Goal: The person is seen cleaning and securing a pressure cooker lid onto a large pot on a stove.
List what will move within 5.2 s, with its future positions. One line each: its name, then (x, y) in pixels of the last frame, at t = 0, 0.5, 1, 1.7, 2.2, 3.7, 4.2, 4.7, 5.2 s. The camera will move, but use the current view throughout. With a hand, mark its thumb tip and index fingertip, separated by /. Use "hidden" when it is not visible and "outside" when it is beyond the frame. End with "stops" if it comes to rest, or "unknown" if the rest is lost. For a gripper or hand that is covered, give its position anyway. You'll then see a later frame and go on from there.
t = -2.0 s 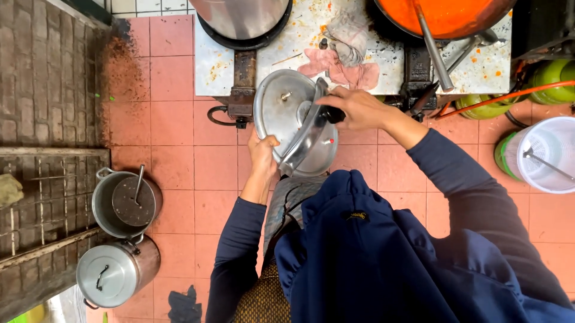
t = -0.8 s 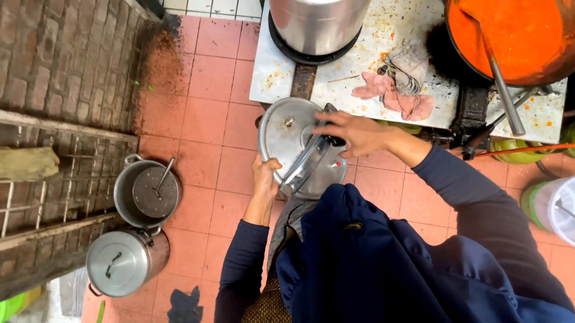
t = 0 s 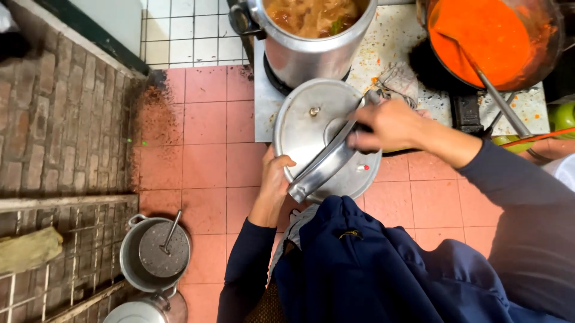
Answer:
metal pressure cooker lid with black knob: (327, 140) (362, 73) (360, 58) (356, 21) (354, 11) (336, 14) outside (308, 2) outside
left hand: (291, 162)/(290, 135) (319, 95)/(317, 64) (315, 71)/(315, 44) (292, 163)/(286, 166) (300, 171)/(302, 172) outside (288, 38)/(293, 27) (293, 34)/(292, 33) (320, 37)/(320, 35)
right hand: (361, 141)/(352, 116) (413, 72)/(389, 39) (402, 42)/(387, 22) outside outside outside outside outside outside

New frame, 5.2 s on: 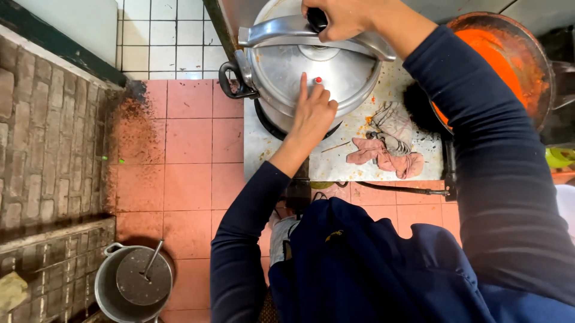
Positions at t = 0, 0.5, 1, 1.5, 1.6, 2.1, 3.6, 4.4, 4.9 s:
grey cloth: (393, 128) (393, 128) (393, 128) (393, 128) (393, 128) (393, 128) (444, 159) (380, 113) (356, 126)
pink cloth: (386, 158) (386, 158) (386, 158) (376, 159) (380, 160) (405, 166) (393, 166) (410, 166) (410, 166)
left hand: (327, 110)/(328, 107) (352, 103)/(352, 100) (316, 57)/(316, 29) (402, 83)/(409, 66) (408, 89)/(414, 73) (402, 165)/(407, 162) (386, 172)/(390, 165) (315, 196)/(324, 181) (304, 191)/(309, 173)
right hand: (323, 39)/(308, 17) (327, 42)/(306, 18) (389, 92)/(385, 77) (411, 155)/(414, 149) (414, 161)/(421, 158) (424, 175)/(427, 176) (492, 172)/(486, 169) (381, 58)/(380, 49) (348, 122)/(346, 124)

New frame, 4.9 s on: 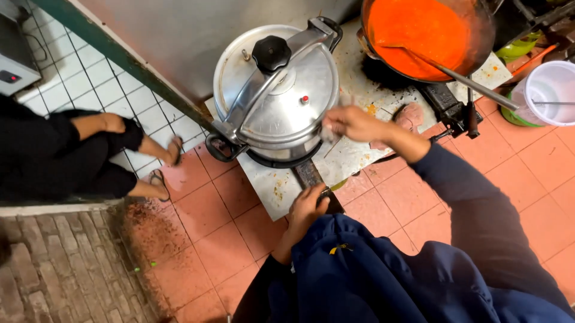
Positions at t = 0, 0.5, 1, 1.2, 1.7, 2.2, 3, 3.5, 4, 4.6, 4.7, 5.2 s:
grey cloth: (336, 121) (264, 166) (230, 64) (227, 61) (209, 115) (236, 138) (318, 135) (356, 156) stops
left hand: (326, 199)/(321, 182) (239, 175)/(239, 178) (215, 63)/(225, 54) (221, 72)/(227, 65) (198, 105)/(202, 100) (258, 146)/(255, 135) (389, 135)/(379, 120) (238, 161)/(226, 160) (211, 156)/(204, 154) (226, 128)/(203, 124) (248, 113)/(219, 99) (259, 104)/(239, 83)
right hand: (328, 124)/(328, 126) (299, 157)/(291, 146) (327, 163)/(321, 159) (301, 145)/(292, 134) (297, 154)/(291, 144) (308, 168)/(302, 160) (370, 149)/(360, 119) (356, 97)/(352, 91) (332, 27)/(329, 21) (299, 55)/(256, 38) (293, 61)/(250, 55) (263, 73)/(253, 48)

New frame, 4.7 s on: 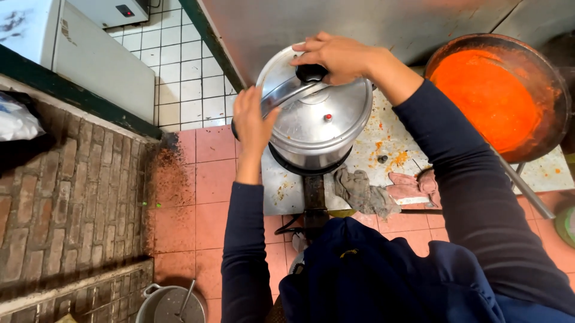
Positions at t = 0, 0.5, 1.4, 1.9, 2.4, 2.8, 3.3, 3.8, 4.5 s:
left hand: (275, 111)/(256, 90) (289, 107)/(280, 84) (294, 107)/(278, 80) (321, 68)/(312, 52) (288, 99)/(284, 74) (288, 107)/(284, 79) (288, 107)/(285, 81) (288, 107)/(284, 79) (311, 62)/(290, 62)
right hand: (328, 83)/(293, 64) (298, 82)/(300, 59) (310, 43)/(315, 32) (338, 48)/(338, 44) (322, 88)/(300, 60) (304, 69)/(312, 51) (294, 60)/(314, 48) (297, 70)/(308, 50) (312, 43)/(320, 38)

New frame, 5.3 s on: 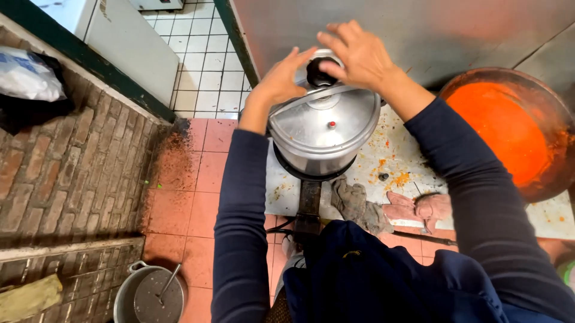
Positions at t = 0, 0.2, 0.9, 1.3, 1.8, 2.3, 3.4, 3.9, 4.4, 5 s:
left hand: (303, 88)/(314, 51) (245, 90)/(237, 80) (245, 110)/(247, 117) (249, 105)/(250, 108) (248, 105)/(250, 108) (248, 105)/(249, 106) (248, 104)/(250, 106) (246, 102)/(244, 102) (362, 68)/(334, 52) (341, 78)/(344, 68)
right hand: (325, 70)/(320, 38) (319, 100)/(293, 84) (306, 67)/(318, 60) (306, 105)/(297, 83) (307, 66)/(314, 65) (312, 104)/(292, 80) (314, 105)/(310, 87) (299, 66)/(312, 62) (360, 166)/(362, 159) (352, 213)/(354, 210)

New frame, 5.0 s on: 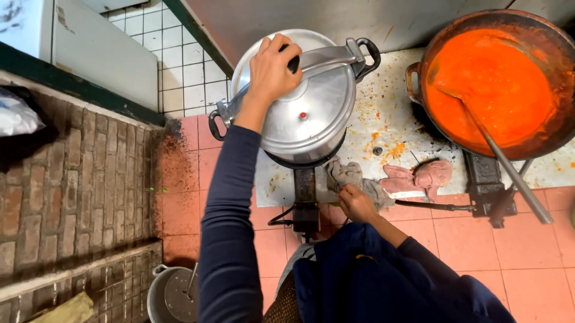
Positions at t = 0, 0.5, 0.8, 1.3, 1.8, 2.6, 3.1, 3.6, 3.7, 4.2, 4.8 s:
metal pressure cooker lid with black knob: (293, 92) (299, 80) (294, 84) (294, 84) (290, 83) (266, 88) (266, 86) (282, 90) (284, 91) (281, 87) (281, 92)
small black pressure valve weight: (377, 151) (377, 151) (378, 146) (377, 146) (375, 146) (263, 38) (262, 44) stops
left hand: (294, 65)/(295, 54) (301, 64)/(300, 59) (309, 52)/(289, 38) (293, 54)/(291, 51) (308, 62)/(305, 56) (304, 74)/(304, 62) (304, 67)/(301, 48) (295, 54)/(284, 54) (296, 57)/(284, 54) (297, 83)/(290, 68) (314, 55)/(281, 39)
right hand: (339, 199)/(340, 195) (370, 166)/(373, 157) (375, 152)/(375, 149) (374, 151)/(376, 148) (375, 147)/(380, 144) (271, 36)/(259, 32) (262, 20)/(254, 9) (337, 140)/(334, 136) (336, 153)/(332, 148) (320, 180)/(316, 175) (312, 163)/(308, 155)

